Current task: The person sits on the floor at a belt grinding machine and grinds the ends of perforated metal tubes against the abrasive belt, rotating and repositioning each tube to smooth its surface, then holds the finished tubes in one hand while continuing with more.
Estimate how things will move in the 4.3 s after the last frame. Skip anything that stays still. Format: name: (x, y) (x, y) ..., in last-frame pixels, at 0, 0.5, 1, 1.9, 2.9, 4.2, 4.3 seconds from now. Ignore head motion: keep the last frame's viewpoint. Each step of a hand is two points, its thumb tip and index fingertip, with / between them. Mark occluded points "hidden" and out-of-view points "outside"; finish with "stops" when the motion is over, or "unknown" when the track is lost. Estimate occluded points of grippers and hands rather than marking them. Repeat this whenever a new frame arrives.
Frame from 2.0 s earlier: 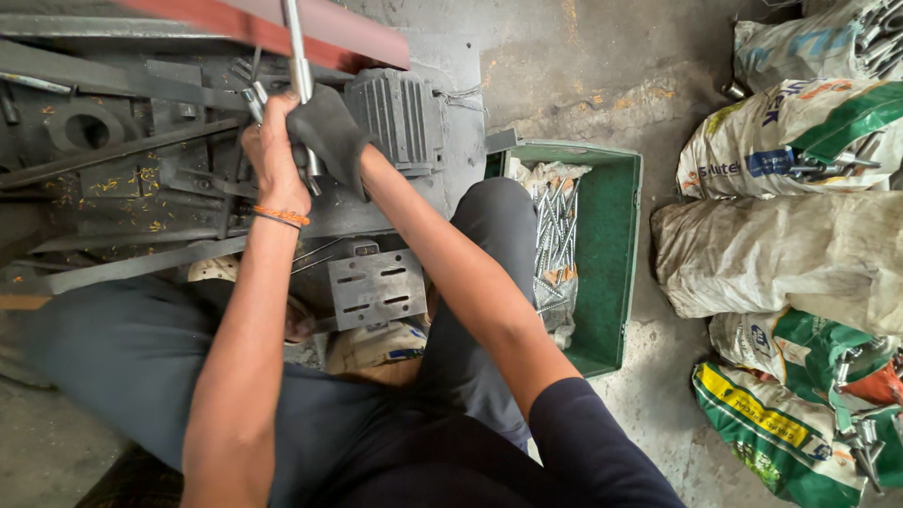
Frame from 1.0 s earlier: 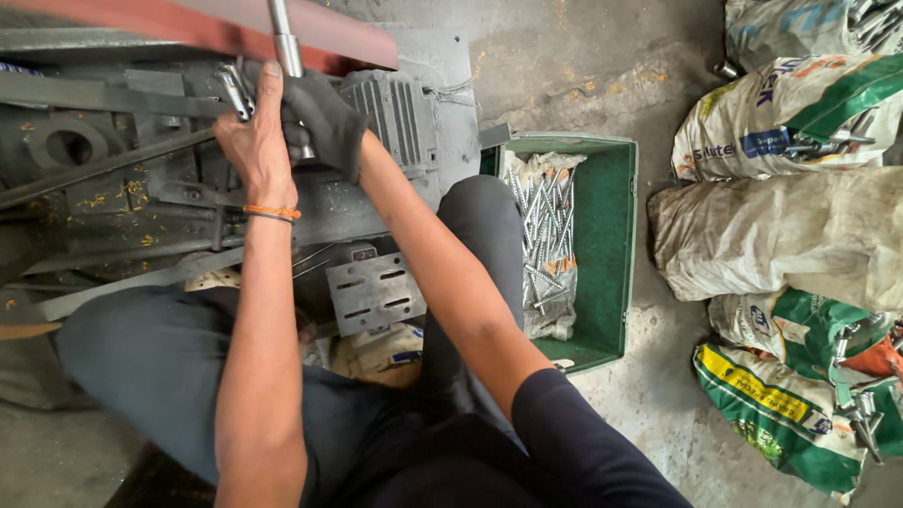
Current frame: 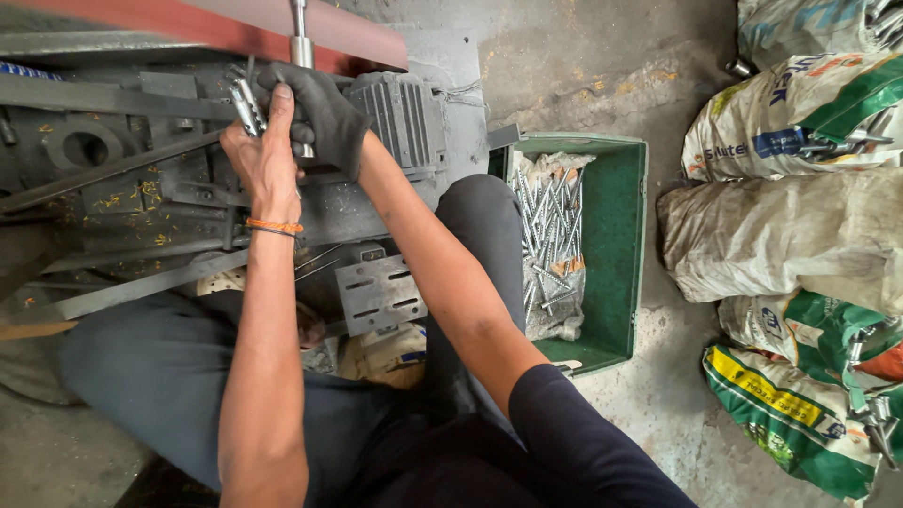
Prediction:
steel holder rod with thick handle: (302, 56) (284, 62) (287, 56) (335, 154) (424, 197) (365, 158) (363, 156)
perforated metal tube: (298, 6) (270, 2) (278, 2) (319, 71) (305, 150) (328, 67) (325, 65)
perforated metal tube: (251, 103) (244, 105) (244, 104) (302, 204) hidden (349, 183) (348, 181)
perforated metal tube: (244, 111) (237, 117) (236, 114) (297, 213) hidden (348, 210) (346, 207)
left hand: (282, 88)/(287, 120) (265, 94)/(275, 126) (266, 87)/(273, 126) (319, 188)/(325, 224) unknown
right hand: (260, 100)/(247, 89) (248, 102)/(233, 70) (254, 92)/(247, 98) (318, 205)/(316, 191) (411, 228)/(404, 212) (344, 180)/(350, 187) (342, 178)/(346, 185)

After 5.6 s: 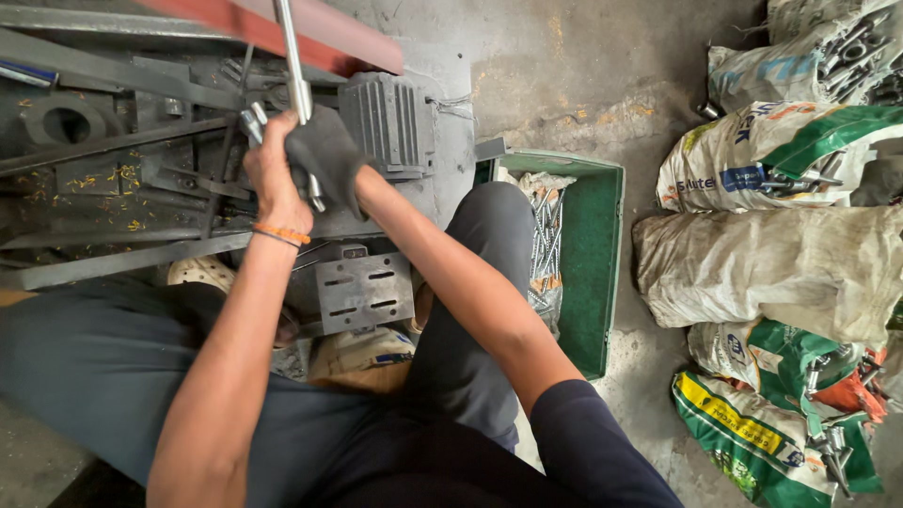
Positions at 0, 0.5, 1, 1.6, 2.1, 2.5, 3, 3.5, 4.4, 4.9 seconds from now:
steel holder rod with thick handle: (302, 103) (300, 65) (299, 53) (292, 50) (294, 53) (290, 49) (297, 52) (296, 50) (293, 65) (310, 116)
perforated metal tube: (289, 35) (293, 20) (297, 8) outside outside outside outside (293, 2) outside (306, 21)
perforated metal tube: (261, 117) (256, 81) (257, 72) (246, 70) (248, 71) (244, 70) (250, 71) (250, 69) (249, 90) (270, 143)
perforated metal tube: (253, 130) (250, 94) (249, 86) (240, 84) (242, 85) (237, 82) (244, 85) (244, 84) (243, 105) (263, 156)
left hand: (286, 117)/(301, 124) (278, 70)/(288, 76) (267, 55)/(286, 86) (257, 49)/(272, 97) (262, 51)/(265, 105) (258, 48)/(272, 96) (264, 50)/(265, 107) (263, 50)/(266, 108) (260, 71)/(282, 111) (280, 123)/(300, 142)
right hand: (273, 123)/(279, 135) (269, 90)/(278, 101) (260, 66)/(270, 88) (247, 50)/(254, 71) (252, 48)/(261, 71) (247, 43)/(256, 63) (255, 50)/(263, 71) (253, 48)/(265, 76) (253, 68)/(268, 84) (273, 124)/(289, 146)

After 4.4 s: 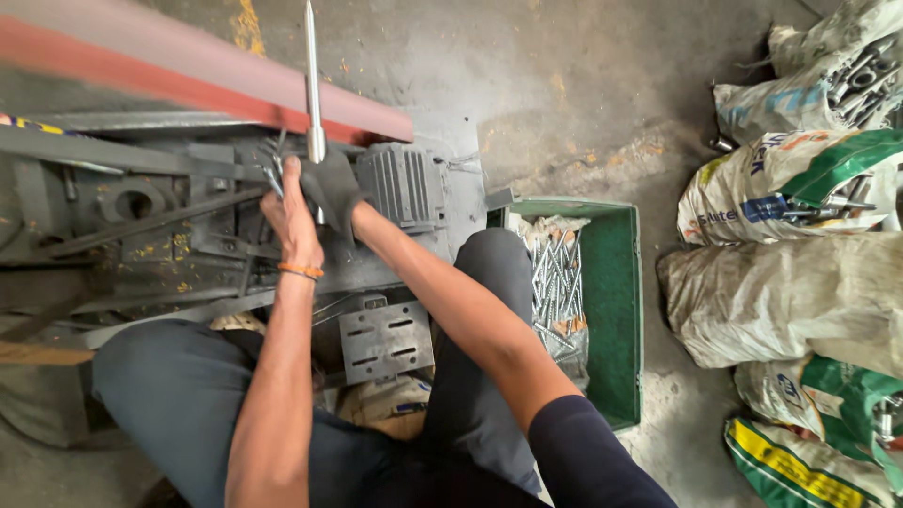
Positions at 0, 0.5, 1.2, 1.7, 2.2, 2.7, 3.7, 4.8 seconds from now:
steel holder rod with thick handle: (316, 145) (331, 186) (355, 229) (578, 360) (516, 384) (488, 365) (350, 208) (349, 206)
perforated metal tube: (312, 63) (327, 109) (344, 157) (627, 307) hidden hidden hidden hidden
perforated metal tube: (279, 169) (296, 213) (321, 256) (334, 217) (350, 185) (380, 181) (338, 135) (338, 136)
perforated metal tube: (274, 182) (290, 224) (316, 269) (334, 238) (350, 212) (381, 232) hidden hidden
left hand: (288, 153)/(307, 184) (305, 195)/(322, 209) (335, 243)/(348, 259) (321, 203)/(329, 184) (328, 157)/(350, 141) (406, 194)/(416, 178) (331, 203)/(366, 207) (338, 217)/(367, 214)
right hand: (283, 151)/(295, 163) (299, 196)/(313, 214) (325, 240)/(330, 254) (575, 326)/(588, 370) (525, 400)/(494, 383) (471, 374)/(469, 365) (331, 217)/(340, 221) (331, 226)/(342, 225)

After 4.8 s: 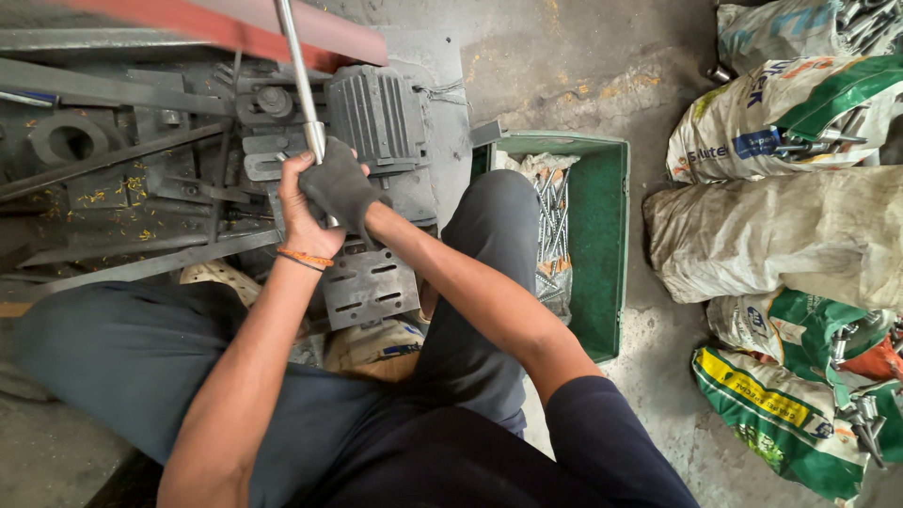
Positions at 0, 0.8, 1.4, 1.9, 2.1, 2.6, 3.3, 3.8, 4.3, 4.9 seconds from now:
steel holder rod with thick handle: (316, 141) (302, 124) (296, 111) (290, 95) (283, 89) (283, 81) (276, 61) (263, 54) (274, 67) (270, 64)
perforated metal tube: (296, 56) (287, 57) (284, 48) (281, 49) (276, 48) (277, 41) (270, 25) (254, 7) outside outside
perforated metal tube: hidden (265, 144) (259, 132) (253, 118) (245, 112) (242, 103) (230, 84) (210, 74) (221, 81) (219, 79)
left hand: (304, 153)/(337, 150) (288, 136)/(320, 134) (283, 121)/(309, 118) (274, 103)/(296, 104) (269, 99)/(290, 99) (267, 88)/(289, 91) (258, 62)/(277, 70) (244, 58)/(264, 65) (253, 70)/(269, 75) (248, 70)/(265, 74)
right hand: (298, 164)/(311, 163) (285, 149)/(292, 155) (270, 132)/(274, 137) (261, 115)/(265, 121) (257, 110)/(260, 116) (256, 103)/(258, 112) (254, 95)/(254, 102) (237, 82)/(241, 91) (237, 71)/(245, 76) (231, 66)/(241, 70)

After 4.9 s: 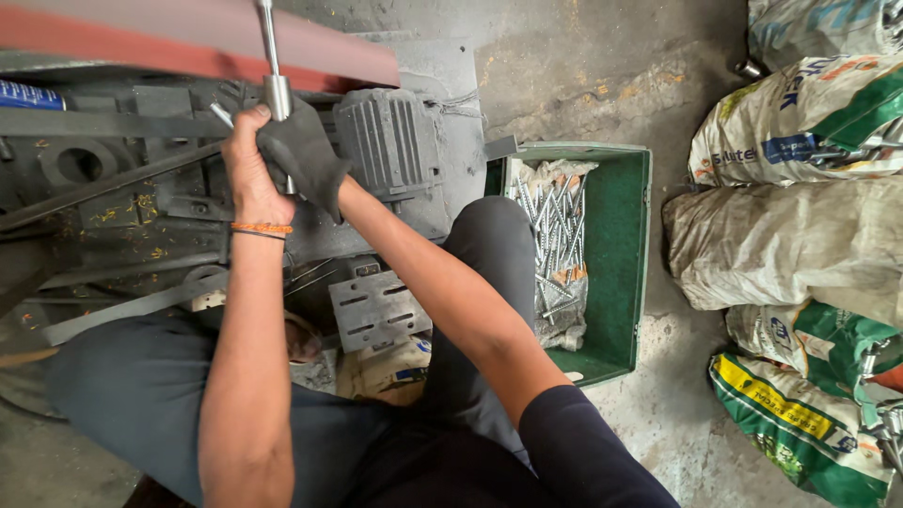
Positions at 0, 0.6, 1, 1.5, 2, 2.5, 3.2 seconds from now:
steel holder rod with thick handle: (278, 97) (284, 97) (288, 86) (288, 84) (284, 85) (282, 85) (302, 151)
perforated metal tube: (265, 11) (275, 37) (280, 32) (280, 31) (276, 32) (274, 31) (293, 65)
perforated metal tube: (226, 116) (230, 117) (235, 111) (233, 109) (228, 110) (225, 112) (251, 181)
left hand: (255, 106)/(274, 106) (263, 101)/(282, 104) (267, 92)/(284, 98) (267, 89)/(283, 98) (261, 91)/(278, 101) (255, 91)/(272, 106) (277, 158)/(293, 163)
right hand: (238, 104)/(248, 106) (252, 116)/(257, 123) (253, 110)/(261, 124) (255, 115)/(266, 134) (250, 115)/(261, 133) (247, 121)/(258, 134) (262, 181)/(270, 183)

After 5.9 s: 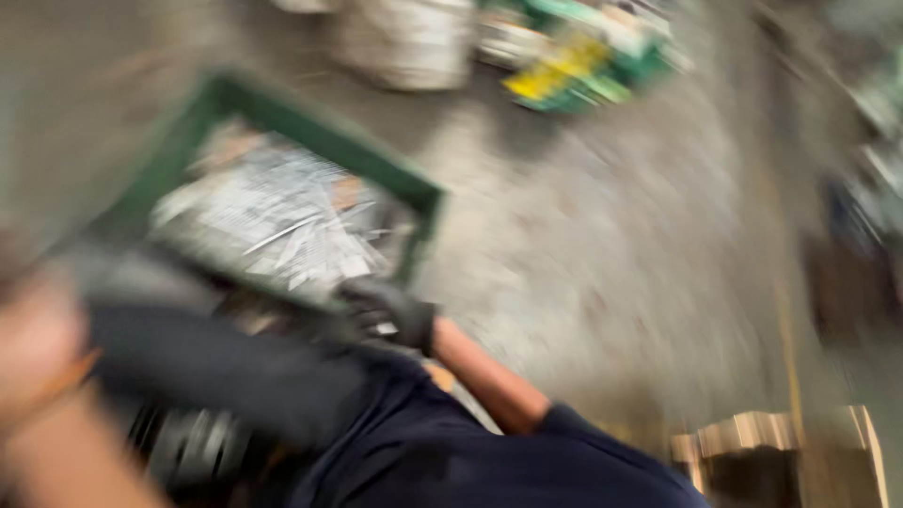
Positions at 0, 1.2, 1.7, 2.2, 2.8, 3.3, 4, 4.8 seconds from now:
steel holder rod with thick handle: (381, 326) (27, 381) outside outside outside outside outside outside
right hand: (362, 315)/(349, 292) outside/(32, 416) outside outside outside outside outside outside

